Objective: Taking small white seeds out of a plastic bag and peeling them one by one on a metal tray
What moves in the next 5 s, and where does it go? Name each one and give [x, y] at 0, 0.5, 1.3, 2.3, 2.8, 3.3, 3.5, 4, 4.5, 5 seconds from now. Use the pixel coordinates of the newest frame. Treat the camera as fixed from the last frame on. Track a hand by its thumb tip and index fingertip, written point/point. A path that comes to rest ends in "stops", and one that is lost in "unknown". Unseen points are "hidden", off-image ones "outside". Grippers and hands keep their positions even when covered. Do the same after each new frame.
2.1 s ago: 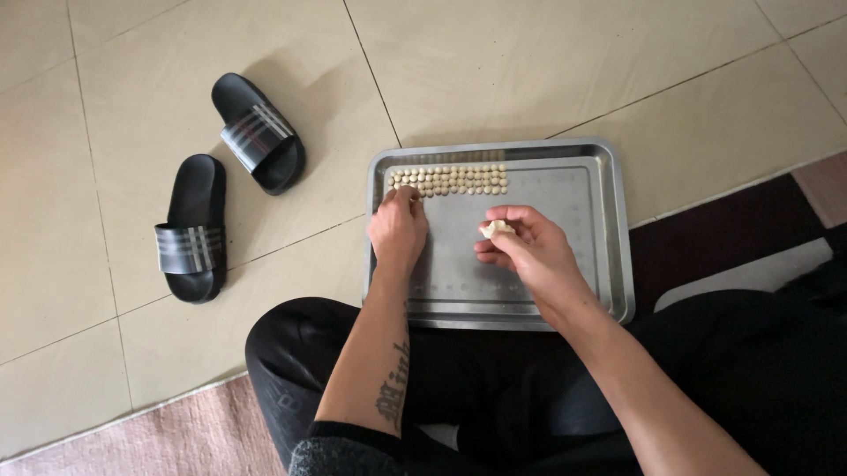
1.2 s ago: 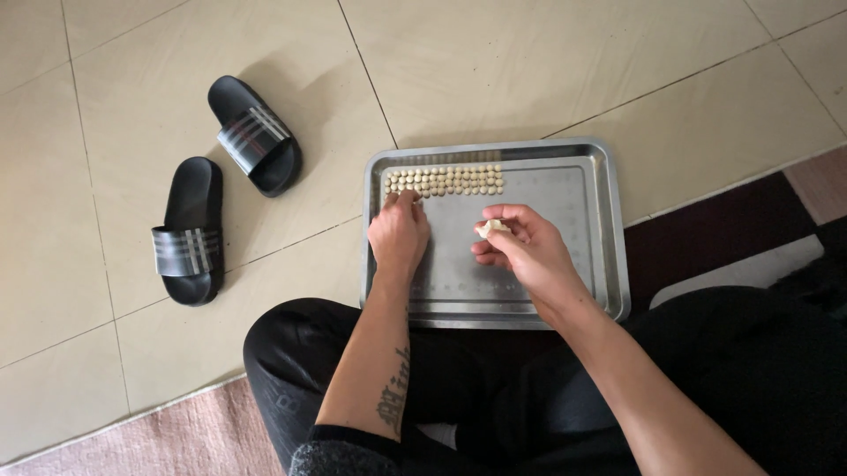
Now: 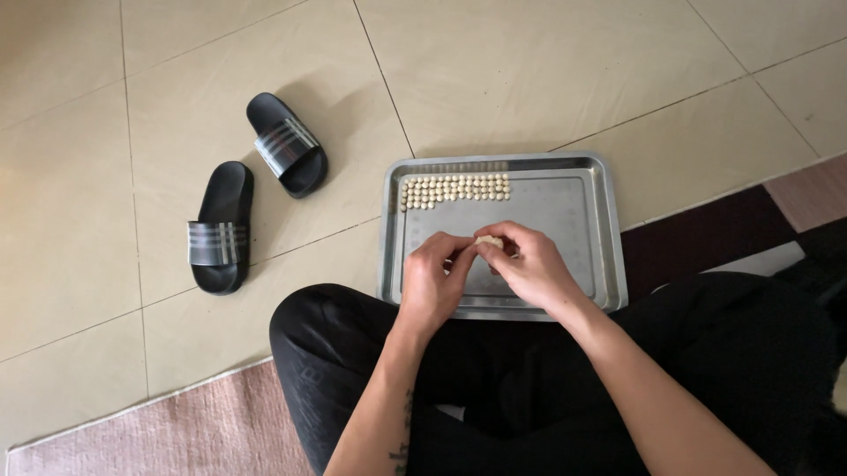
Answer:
lump of white dough-like material: [488, 242] [494, 239] [491, 242] [501, 263] [515, 248] [511, 257] [510, 261] [507, 270] stops
small white seed-like ball: hidden [434, 214] [443, 218] [479, 238] stops
left hand: [478, 251]/[476, 245] [429, 222]/[430, 219] [444, 224]/[446, 212] [472, 238]/[476, 237] [484, 246]/[485, 239] [477, 246]/[478, 230] [482, 246]/[480, 235] [474, 247]/[476, 235] [489, 250]/[483, 242] [483, 253]/[483, 236]
right hand: [482, 251]/[479, 237] [495, 235]/[487, 240] [492, 237]/[480, 243] [489, 239]/[474, 230] [488, 240]/[484, 227] [487, 246]/[485, 232] stops

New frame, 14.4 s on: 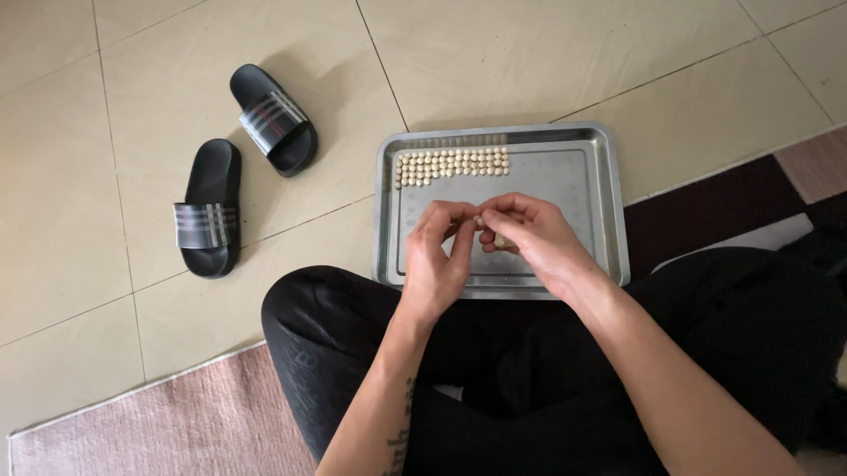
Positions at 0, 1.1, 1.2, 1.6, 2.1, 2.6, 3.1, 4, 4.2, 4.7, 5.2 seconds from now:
lump of white dough-like material: [503, 241] [505, 241] [506, 241] [506, 240] [530, 209] [514, 193] [515, 193] [488, 218] stops
small white seed-like ball: [478, 219] [484, 216] [484, 218] [483, 217] [435, 190] hidden hidden [433, 183] stops
left hand: [476, 221]/[481, 215] [489, 226]/[487, 210] [490, 226]/[488, 209] [470, 214]/[468, 206] [435, 199]/[431, 194] [427, 199]/[424, 196] [430, 199]/[429, 194] [472, 235]/[465, 210] [484, 237]/[481, 218] [475, 234]/[477, 230] [426, 197]/[429, 184]
right hand: [483, 214]/[479, 213] [491, 210]/[480, 196] [491, 210]/[480, 195] [497, 208]/[484, 197] [525, 218]/[518, 183] [518, 183]/[513, 180] [518, 183]/[512, 182] [490, 226]/[486, 194] [488, 231]/[482, 205] [484, 235]/[480, 222] [489, 228]/[481, 222]

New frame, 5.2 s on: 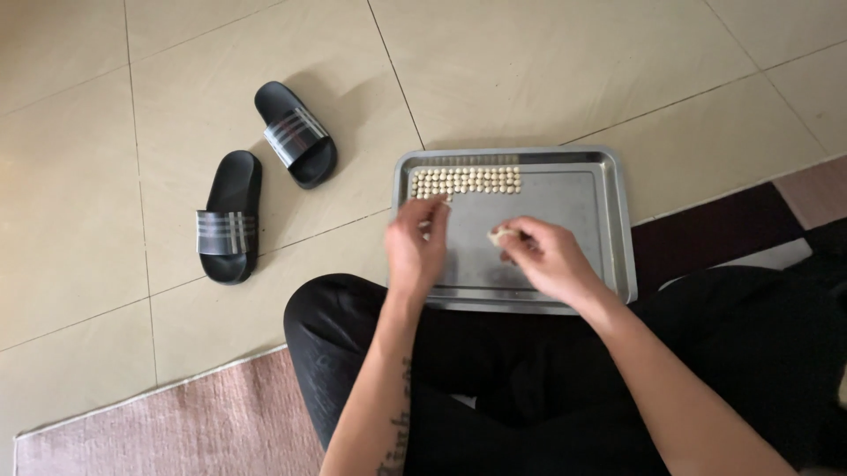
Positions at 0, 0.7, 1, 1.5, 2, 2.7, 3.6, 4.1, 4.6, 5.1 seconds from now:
lump of white dough-like material: [502, 235] [519, 241] [517, 256] stops
small white seed-like ball: [447, 202] [495, 236] stops
left hand: [444, 209]/[446, 197] [493, 241]/[494, 233] [494, 239]/[496, 221] [498, 245]/[496, 227] [494, 237]/[492, 226] [488, 235]/[492, 230] stops

